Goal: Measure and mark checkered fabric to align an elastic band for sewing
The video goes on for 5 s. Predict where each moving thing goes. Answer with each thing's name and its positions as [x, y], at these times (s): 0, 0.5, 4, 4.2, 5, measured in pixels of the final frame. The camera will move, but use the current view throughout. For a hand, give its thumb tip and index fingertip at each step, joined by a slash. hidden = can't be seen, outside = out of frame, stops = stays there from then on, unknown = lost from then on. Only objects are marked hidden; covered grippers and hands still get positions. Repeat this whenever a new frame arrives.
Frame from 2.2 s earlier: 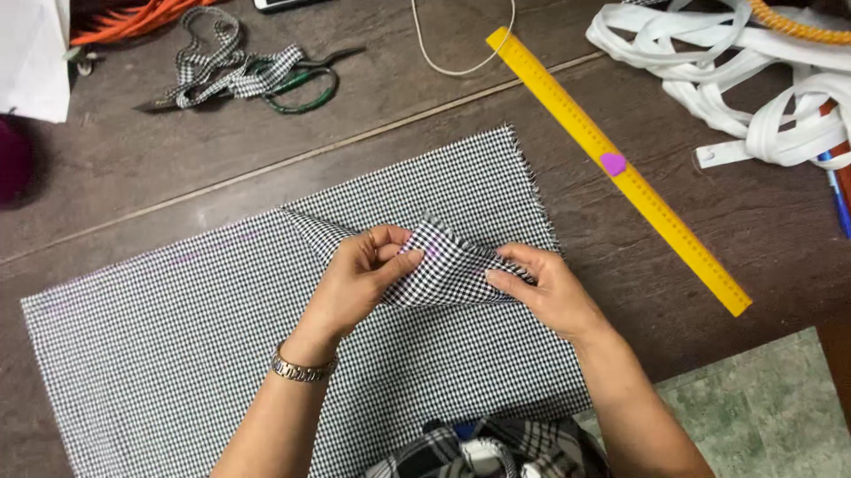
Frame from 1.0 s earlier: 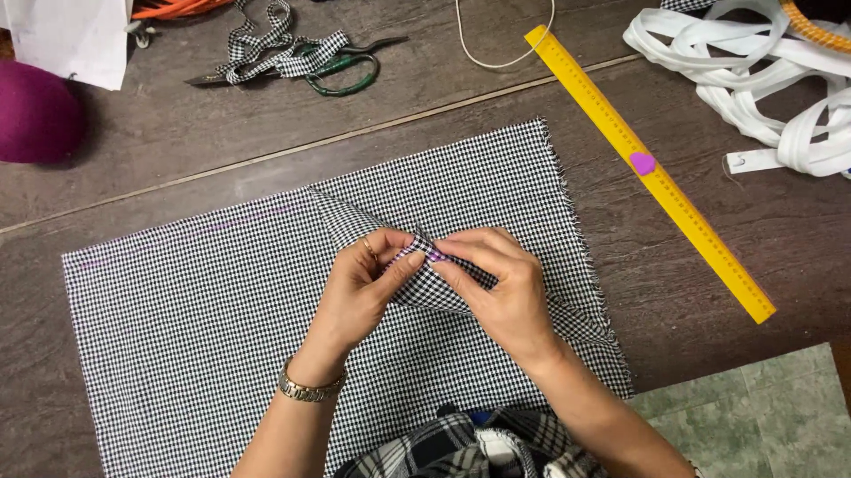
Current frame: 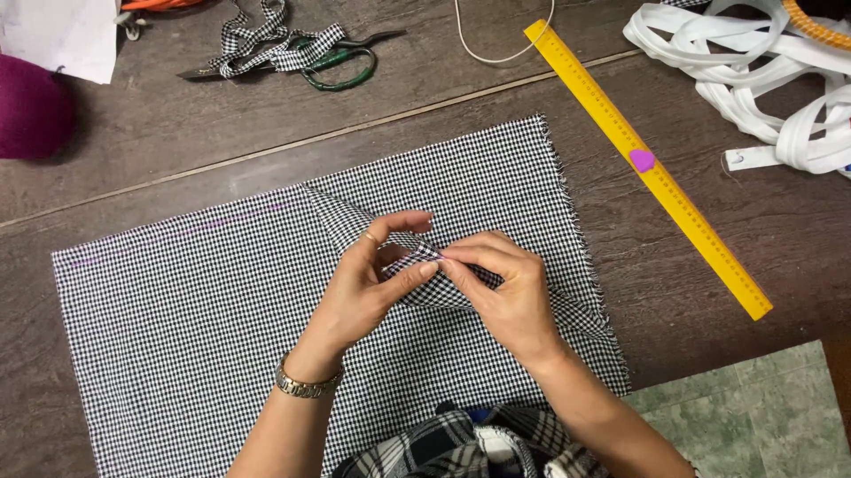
large black-and-white checkered fabric piece: [339, 312] [341, 311] hidden [328, 227] [377, 273]
left hand: [441, 274]/[431, 219] [436, 258]/[437, 247] unknown

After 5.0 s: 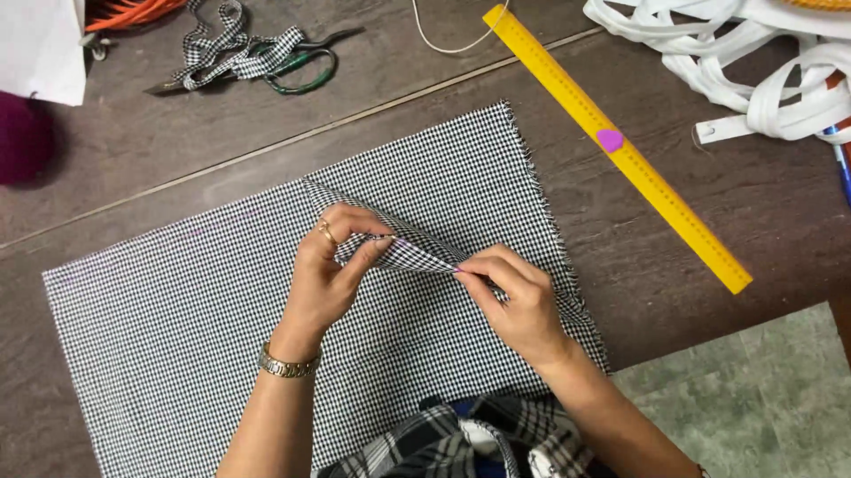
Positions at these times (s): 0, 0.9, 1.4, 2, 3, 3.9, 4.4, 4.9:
large black-and-white checkered fabric piece: [332, 312] [301, 329] [294, 326] [288, 325] [287, 323] [283, 324] [283, 325] [268, 331]
left hand: [389, 240]/[391, 234] [351, 262]/[357, 255] [346, 260]/[356, 251] [348, 258]/[361, 249] [359, 251]/[357, 241] [351, 252]/[364, 234] [361, 251]/[363, 233] [363, 246]/[342, 215]
right hand: [460, 272]/[456, 270] [437, 283]/[428, 281] [433, 282]/[424, 280] [433, 280]/[425, 280] [431, 280]/[423, 283] [427, 281]/[419, 282] [429, 281]/[417, 282] [420, 259]/[403, 237]

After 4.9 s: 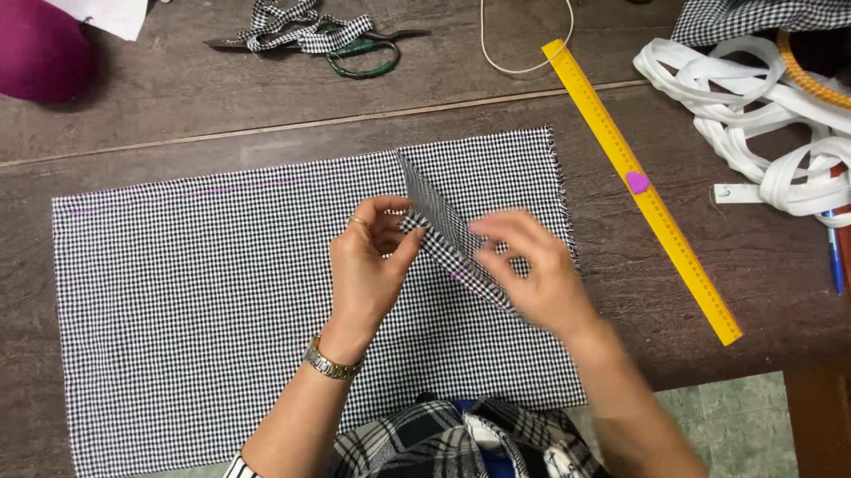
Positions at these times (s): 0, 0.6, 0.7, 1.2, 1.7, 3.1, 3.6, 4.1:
large black-and-white checkered fabric piece: [316, 303] [304, 312] [303, 315] [290, 350] [268, 345] [142, 369] [231, 176] [372, 193]
left hand: [421, 233]/[405, 199] [434, 230]/[419, 214] [445, 229]/[424, 217] [563, 389]/[520, 354] [556, 411]/[533, 374] unknown
right hand: [479, 253]/[466, 229] [437, 230]/[425, 227] [441, 223]/[443, 228] [438, 211]/[435, 212] [464, 202]/[457, 199] [409, 235]/[411, 231] outside [670, 229]/[667, 226]

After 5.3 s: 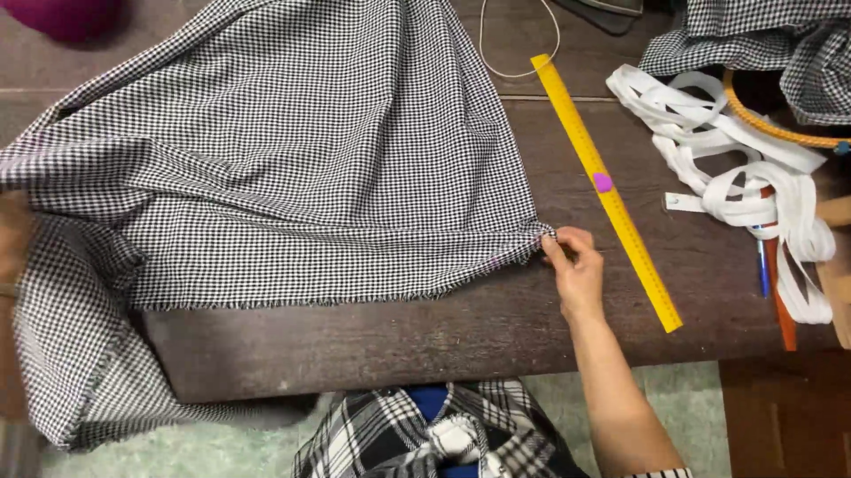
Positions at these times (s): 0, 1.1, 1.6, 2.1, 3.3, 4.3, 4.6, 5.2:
large black-and-white checkered fabric piece: [273, 179] [296, 174] [304, 174] [312, 179] [316, 175] [310, 180] [308, 181] [304, 185]
left hand: [75, 194]/[36, 169] [475, 274]/[464, 249] [495, 265]/[488, 245] [498, 258]/[494, 254] [512, 259]/[508, 254] [510, 259]/[509, 257] [480, 286]/[472, 255] [434, 282]/[427, 259]
right hand: [548, 237]/[551, 236] [562, 231]/[559, 229] [562, 234]/[559, 231] [563, 236]/[560, 233] [540, 259]/[535, 225] [536, 252]/[533, 243] [558, 248]/[555, 240] [563, 249]/[562, 241]

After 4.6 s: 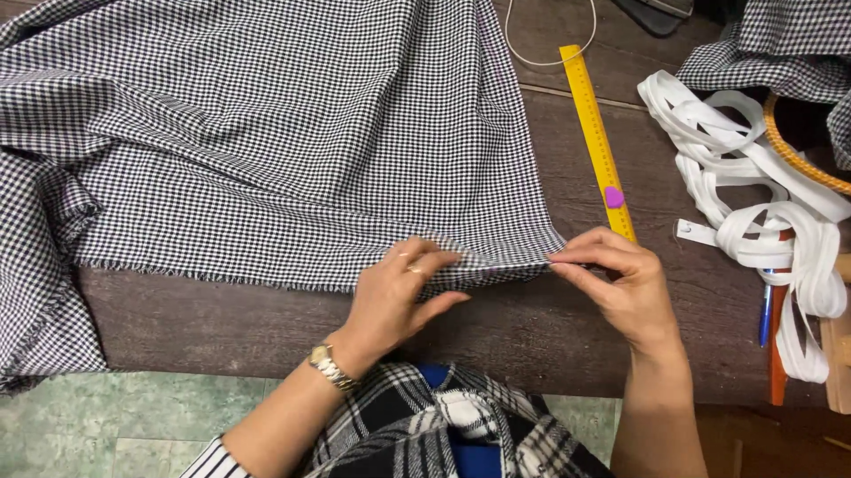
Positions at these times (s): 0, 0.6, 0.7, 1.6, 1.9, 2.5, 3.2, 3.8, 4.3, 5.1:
large black-and-white checkered fabric piece: [279, 149] [276, 153] [277, 152] [278, 152] [277, 154] [278, 152] [272, 133] [270, 127] [271, 123] [255, 70]
left hand: [461, 297]/[456, 262] [411, 283]/[406, 256] [434, 283]/[430, 256] [455, 275]/[452, 266] [453, 275]/[450, 266] [442, 269]/[440, 266] [470, 253]/[466, 250] [431, 252]/[432, 250] [425, 257]/[424, 253] [400, 136]/[398, 128]
right hand: [554, 268]/[552, 259] [559, 270]/[560, 260] [560, 270]/[560, 261] [559, 266]/[559, 259] [558, 266]/[558, 259] [551, 254]/[549, 246] [523, 239]/[520, 232] [549, 237]/[545, 226] [547, 248]/[548, 242] [571, 111]/[573, 96]

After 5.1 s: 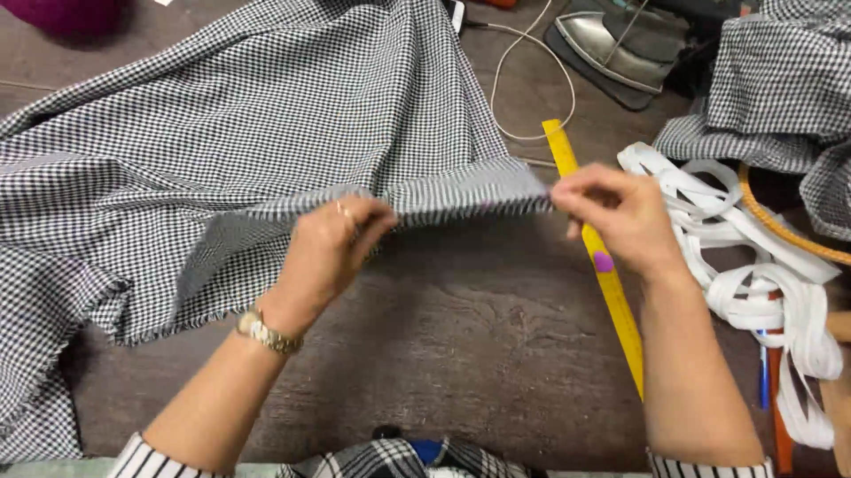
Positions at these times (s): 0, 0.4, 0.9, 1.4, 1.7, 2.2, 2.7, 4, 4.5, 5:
large black-and-white checkered fabric piece: [253, 173] [273, 200] [294, 218] [293, 216] [294, 215] [292, 215] [283, 214] [248, 224] [231, 229] [233, 227]
left hand: [391, 225]/[389, 218] [376, 306]/[388, 298] [376, 364]/[391, 341] [446, 375]/[462, 330] [449, 382]/[463, 330] [445, 389]/[453, 333] [422, 387]/[409, 336] [127, 303]/[124, 300] [149, 306]/[167, 291] [317, 352]/[320, 330]
right hand: [553, 201]/[554, 189] [536, 296]/[527, 291] [526, 343]/[514, 331] [521, 350]/[515, 328] [465, 371]/[463, 333] [487, 367]/[490, 330] [475, 369]/[477, 334] [418, 346]/[413, 344] [413, 344]/[409, 341] [408, 343]/[406, 333]

